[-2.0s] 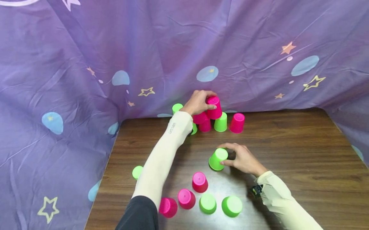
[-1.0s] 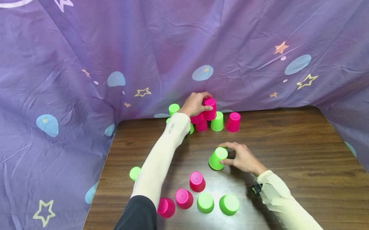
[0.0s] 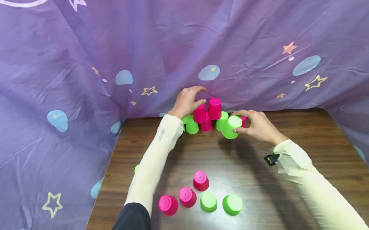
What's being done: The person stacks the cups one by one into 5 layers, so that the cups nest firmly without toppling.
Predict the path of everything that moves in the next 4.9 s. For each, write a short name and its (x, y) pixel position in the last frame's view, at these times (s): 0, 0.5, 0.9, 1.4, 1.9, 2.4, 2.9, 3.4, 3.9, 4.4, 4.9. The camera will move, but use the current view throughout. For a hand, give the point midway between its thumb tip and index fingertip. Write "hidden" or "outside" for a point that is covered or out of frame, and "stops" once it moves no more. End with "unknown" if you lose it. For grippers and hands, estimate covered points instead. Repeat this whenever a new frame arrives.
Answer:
green plastic cup: (232, 127) (232, 115) (233, 111) stops
pink plastic cup: (201, 181) (201, 181) (201, 181) (201, 181) (201, 181) (201, 181) (201, 181) (200, 178) (190, 160) (187, 141) (184, 120)
left hand: (211, 96) (201, 104) (197, 124) (202, 153) (204, 167) (203, 169) (205, 176) (204, 172) (194, 153) (190, 135) (187, 114)
right hand: (236, 123) (236, 110) (236, 106) (234, 104) (234, 104) (241, 101) (241, 117) (236, 180) (236, 200) stops

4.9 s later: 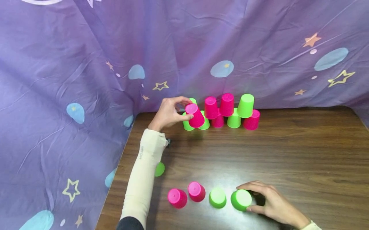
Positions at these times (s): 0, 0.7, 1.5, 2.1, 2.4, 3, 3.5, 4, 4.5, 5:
pink plastic cup: (195, 116) (196, 95) (199, 94) stops
green plastic cup: (241, 200) (241, 199) (239, 199) (239, 198) (239, 198) (238, 195) (239, 186) (240, 172) (238, 156) (234, 137)
left hand: (198, 110) (199, 90) (203, 87) (204, 86) (202, 87) (190, 92) (192, 122) (195, 158) (199, 176) (200, 182)
right hand: (245, 197) (244, 197) (243, 196) (242, 195) (242, 195) (242, 193) (243, 184) (244, 171) (243, 153) (241, 133)

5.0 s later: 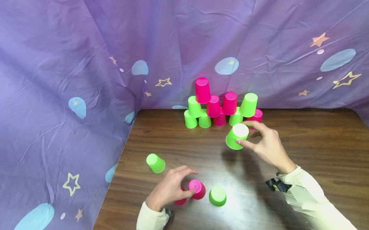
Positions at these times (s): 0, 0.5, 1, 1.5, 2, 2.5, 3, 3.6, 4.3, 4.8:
green plastic cup: (237, 137) (232, 120) (228, 98) (225, 93) (224, 90) stops
pink plastic cup: (197, 189) (197, 189) (196, 190) (196, 190) (196, 189) (196, 189) (197, 188) (197, 186) (196, 178) (198, 178)
right hand: (243, 133) (236, 115) (232, 92) (229, 87) (229, 84) (227, 84) (232, 86) (234, 116) (221, 193) (219, 194)

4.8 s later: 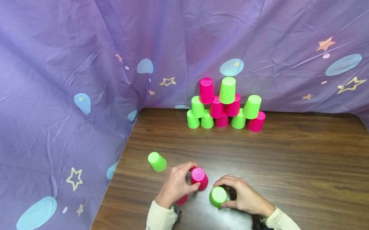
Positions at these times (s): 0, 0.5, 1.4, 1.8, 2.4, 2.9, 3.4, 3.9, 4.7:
pink plastic cup: (199, 178) (199, 177) (202, 179) (204, 180) (205, 180) (204, 178) (202, 165) (202, 155) (198, 129)
green plastic cup: (218, 197) (218, 195) (232, 167) (243, 139) (247, 98) (249, 91) stops
left hand: (204, 174) (203, 173) (207, 174) (208, 175) (209, 174) (208, 172) (205, 160) (204, 150) (200, 125)
right hand: (221, 195) (221, 191) (237, 162) (249, 132) (252, 91) (252, 82) (251, 82) (253, 82) (255, 83)

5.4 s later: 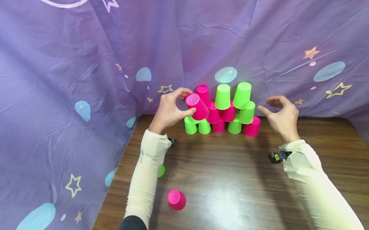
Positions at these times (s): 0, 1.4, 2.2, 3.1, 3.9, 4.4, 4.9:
pink plastic cup: (197, 107) (210, 77) stops
left hand: (198, 102) (216, 70) (217, 71) (213, 73) (192, 84) (175, 117) (165, 148)
right hand: (265, 103) (268, 139) (269, 142) (269, 143) (247, 150) (221, 163) (186, 188)

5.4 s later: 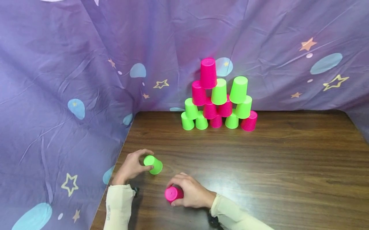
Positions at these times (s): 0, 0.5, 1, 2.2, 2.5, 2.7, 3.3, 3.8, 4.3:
pink plastic cup: (174, 194) (173, 194) (176, 192) (203, 161) (210, 150) (212, 143) (220, 118) (231, 80) (231, 70)
green plastic cup: (153, 165) (152, 165) (154, 164) (167, 163) (171, 164) (173, 164) stops
left hand: (159, 159) (157, 160) (159, 160) (174, 155) (179, 156) (181, 155) (186, 153) (189, 155) (188, 156)
right hand: (175, 195) (175, 193) (178, 190) (204, 155) (211, 144) (215, 138) (223, 111) (234, 72) (234, 61)

